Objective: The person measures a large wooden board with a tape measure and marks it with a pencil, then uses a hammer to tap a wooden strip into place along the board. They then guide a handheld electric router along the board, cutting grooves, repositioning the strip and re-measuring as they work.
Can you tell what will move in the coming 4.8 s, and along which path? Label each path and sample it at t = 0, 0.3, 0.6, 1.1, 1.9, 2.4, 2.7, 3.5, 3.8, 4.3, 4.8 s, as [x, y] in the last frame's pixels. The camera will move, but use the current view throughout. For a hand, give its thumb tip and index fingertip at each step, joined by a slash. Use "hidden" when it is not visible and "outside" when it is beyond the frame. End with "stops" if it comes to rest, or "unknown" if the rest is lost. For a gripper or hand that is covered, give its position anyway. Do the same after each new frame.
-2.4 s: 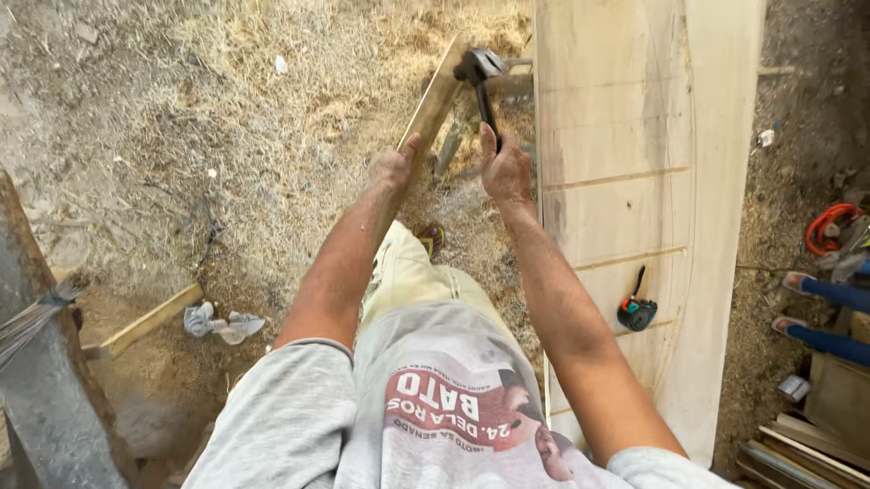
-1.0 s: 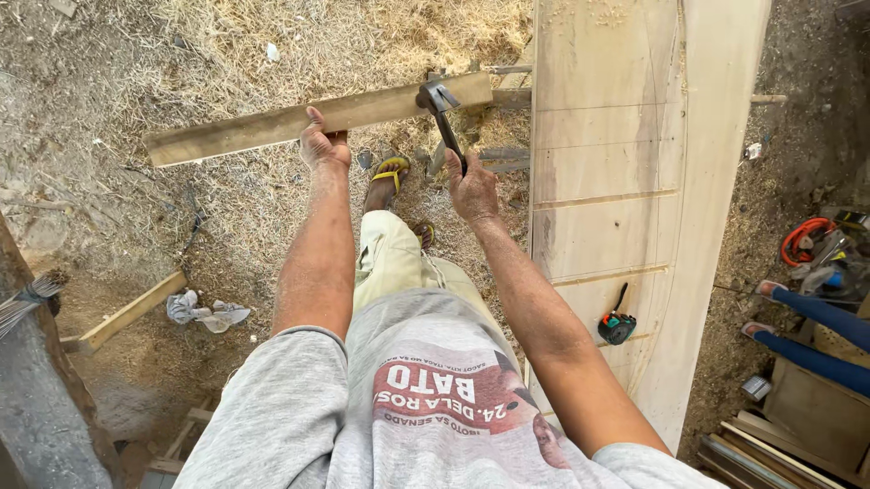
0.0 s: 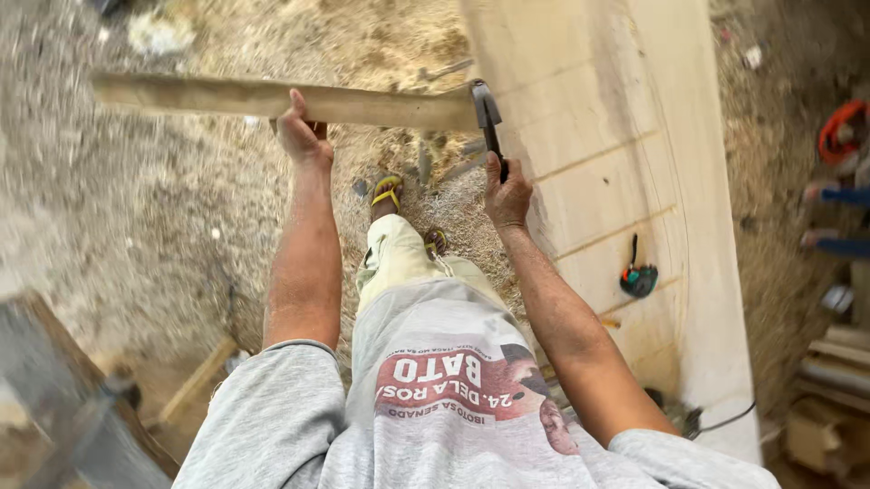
long wooden strip: [288, 102] [473, 70] [582, 153] [623, 219] [616, 216] stops
black claw hammer: [491, 136] [586, 192] [589, 283] [587, 305] stops
black and teal tape measure: [638, 280] [638, 280] [638, 280] [638, 280] [635, 263] [510, 116] [467, 85] outside outside [503, 7] outside
short yellow pencil: [609, 322] [609, 322] [609, 322] [609, 322] [629, 313] [543, 135] [516, 116] [554, 174] [557, 138] [550, 123] [549, 121]
left hand: [294, 84]/[286, 81] [475, 39]/[436, 2] [571, 149]/[568, 108] [603, 213]/[613, 162] [645, 270]/[647, 246] [531, 120]/[524, 116] [486, 104]/[470, 96] [511, 38]/[510, 16] [514, 34]/[513, 12] [513, 37]/[514, 16] [513, 22]/[506, 8]
right hand: [490, 157]/[497, 169] [560, 209]/[570, 219] [561, 287]/[574, 295] [562, 306]/[572, 319] [624, 303]/[626, 308] [534, 123]/[524, 126] [499, 100]/[502, 108] [556, 146]/[553, 163] [560, 104]/[582, 140] [557, 95]/[553, 115] [548, 92]/[556, 119]

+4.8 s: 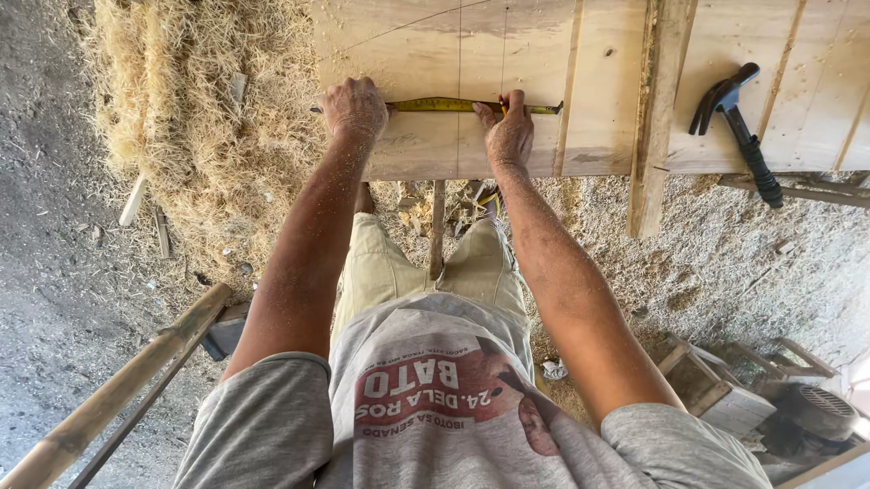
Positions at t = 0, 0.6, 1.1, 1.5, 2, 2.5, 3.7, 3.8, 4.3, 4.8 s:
black and teal tape measure: [359, 107] [357, 115] [360, 130] [360, 130] [362, 130] [364, 130] [368, 136] stops
short yellow pencil: [503, 106] [501, 108] [500, 128] [500, 128] [500, 133] [463, 144] [426, 148] stops
left hand: [382, 98]/[364, 95] [375, 104]/[365, 104] [375, 123]/[366, 121] [374, 119]/[367, 119] [374, 118]/[370, 125] [378, 116]/[372, 123] [388, 113]/[371, 123] stops
right hand: [469, 92]/[502, 89] [467, 98]/[500, 94] [466, 117]/[500, 115] [468, 116]/[499, 112] [466, 114]/[507, 102] [467, 119]/[460, 121] [413, 138]/[423, 141] stops

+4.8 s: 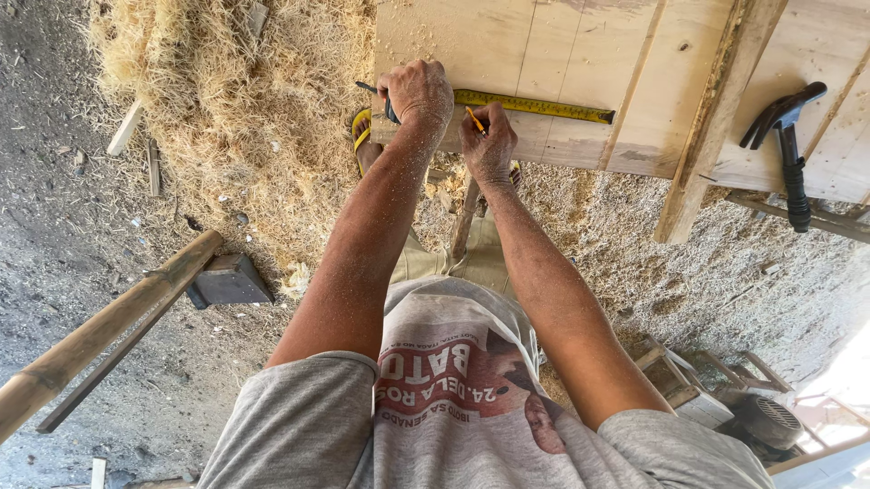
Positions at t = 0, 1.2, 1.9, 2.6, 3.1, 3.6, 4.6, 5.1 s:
black and teal tape measure: [408, 99] outside [409, 7] [408, 2] [407, 1] [406, 3] [409, 5] [416, 9]
short yellow pencil: [474, 120] [520, 92] [523, 66] [523, 74] [524, 75] [522, 79] [522, 77] [514, 45]
left hand: [435, 76]/[415, 84] outside [431, 3]/outside outside outside [433, 1]/outside outside/[416, 0] outside
right hand: [462, 106]/[473, 110] [510, 74]/[523, 80] [509, 55]/[530, 20] [506, 70]/[527, 4] [508, 69]/outside [508, 73]/outside [510, 72]/[531, 3] [501, 30]/[513, 24]

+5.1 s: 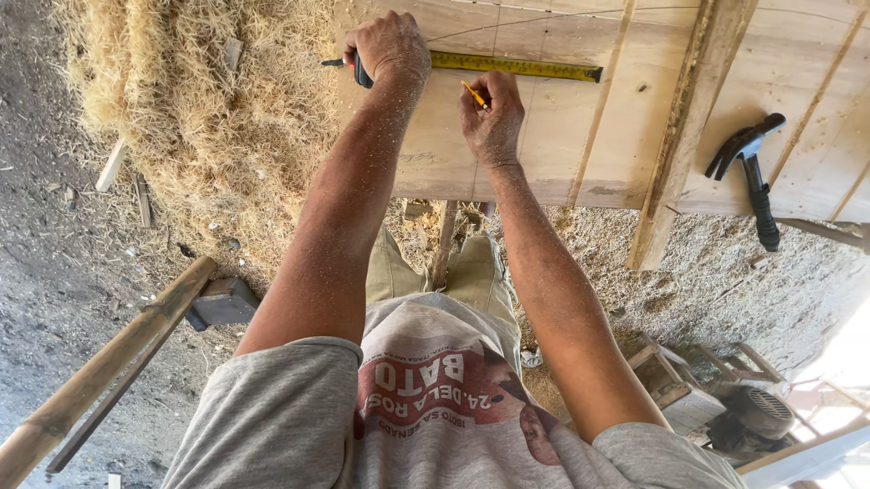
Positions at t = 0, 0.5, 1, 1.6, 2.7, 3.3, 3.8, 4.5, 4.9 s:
long wooden strip: [692, 106] [692, 106] [692, 106] [692, 106] [692, 106] [692, 106] [692, 106] [555, 98] [424, 84]
black and teal tape measure: [381, 58] [384, 64] [384, 65] [385, 65] [386, 63] [409, 76] [539, 140] [588, 160] [588, 160]
short yellow pencil: [476, 95] [451, 89] [450, 88] [452, 88] [455, 87] [501, 153] hidden hidden hidden
left hand: [407, 40]/[385, 38] [411, 39]/[390, 40] [413, 45]/[389, 45] [415, 47]/[391, 43] [414, 46]/[389, 43] [445, 68]/[412, 48] [564, 149]/[550, 124] [508, 98]/[498, 74] [419, 141]/[402, 106]
right hand: [462, 81]/[473, 77] [440, 72]/[453, 75] [437, 73]/[451, 74] [440, 76]/[453, 77] [442, 74]/[454, 77] [508, 137]/[507, 143] [620, 204]/[679, 203] [493, 173]/[521, 168] [393, 193]/[437, 174]

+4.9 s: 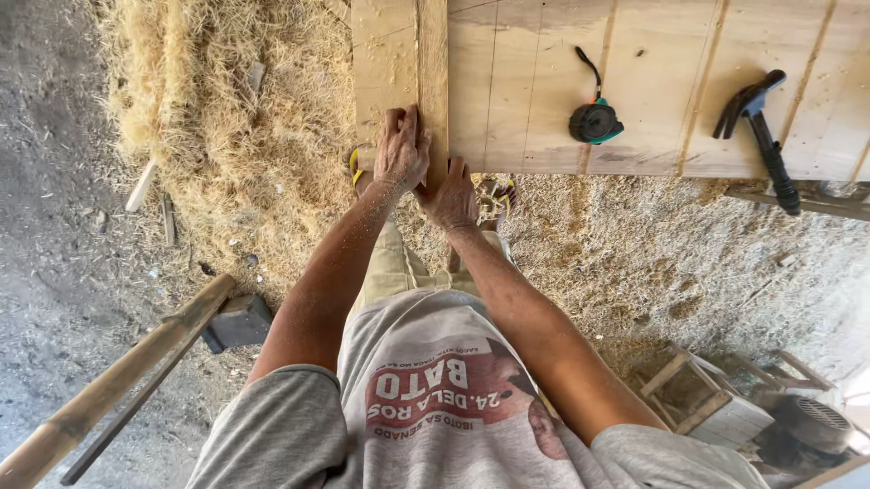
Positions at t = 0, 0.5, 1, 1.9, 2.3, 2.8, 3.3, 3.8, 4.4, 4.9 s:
long wooden strip: [432, 61] [443, 62] [443, 62] [443, 62] [437, 65] [434, 76] [429, 83] stops
black claw hammer: [765, 144] [765, 144] [765, 144] [641, 81] [521, 151] [505, 167] stops
left hand: [429, 122]/[412, 91] [563, 126]/[565, 104] [632, 151]/[649, 114] [497, 113]/[449, 109] [455, 157]/[422, 154] [445, 162]/[408, 150] stops
right hand: [407, 175]/[448, 156] [575, 132]/[591, 104] [706, 119]/[751, 94] [621, 58]/[636, 62] [495, 128]/[512, 129] [488, 143]/[496, 147] [486, 150]/[493, 152] stops

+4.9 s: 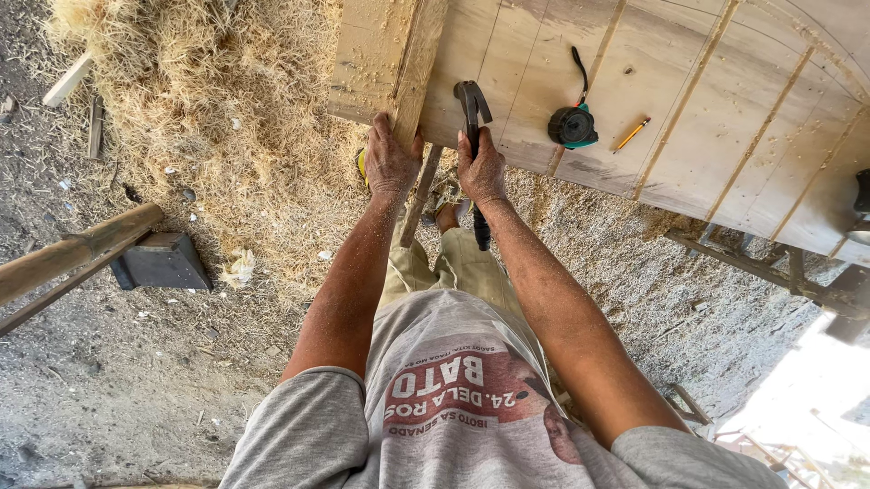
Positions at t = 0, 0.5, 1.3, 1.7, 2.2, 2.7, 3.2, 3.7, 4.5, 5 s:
long wooden strip: [421, 45] [423, 46] [422, 48] [421, 47] [423, 48] [424, 42] [428, 34] [428, 32] [434, 9] outside
black claw hammer: [476, 158] [477, 158] [477, 157] [477, 157] [478, 158] [486, 162] [454, 141] [537, 183] [496, 135] [525, 61]
left hand: [420, 132]/[387, 111] [421, 130]/[387, 109] [421, 130]/[385, 107] [422, 130]/[384, 104] [422, 131]/[383, 105] [424, 130]/[387, 104] [425, 126]/[390, 105] [425, 127]/[391, 104] [407, 79]/[385, 64] outside
right hand: [459, 132]/[467, 135] [461, 134]/[469, 137] [460, 135]/[470, 136] [461, 135]/[469, 136] [460, 139]/[469, 140] [478, 159]/[480, 159] [457, 147]/[460, 152] [500, 177]/[488, 155] [498, 133]/[495, 144] [522, 55]/[519, 77]

